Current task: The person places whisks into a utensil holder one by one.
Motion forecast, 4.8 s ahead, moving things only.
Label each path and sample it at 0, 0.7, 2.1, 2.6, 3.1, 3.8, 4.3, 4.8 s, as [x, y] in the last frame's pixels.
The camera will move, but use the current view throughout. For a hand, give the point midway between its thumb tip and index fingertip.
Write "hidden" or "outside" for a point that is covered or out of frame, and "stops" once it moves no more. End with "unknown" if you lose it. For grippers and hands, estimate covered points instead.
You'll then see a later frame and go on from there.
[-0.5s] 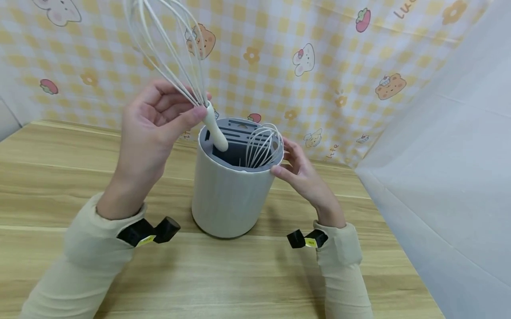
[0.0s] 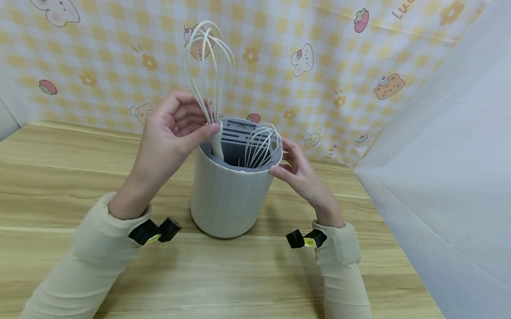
white wire whisk: [211, 78] [217, 104] [222, 135] [227, 140] stops
left hand: [208, 116] [211, 115] [226, 125] [231, 135] [225, 135] [205, 141] [192, 154] [194, 170]
right hand: [269, 151] [269, 151] [269, 151] [269, 151] [269, 151] [270, 150] [270, 155] [262, 179]

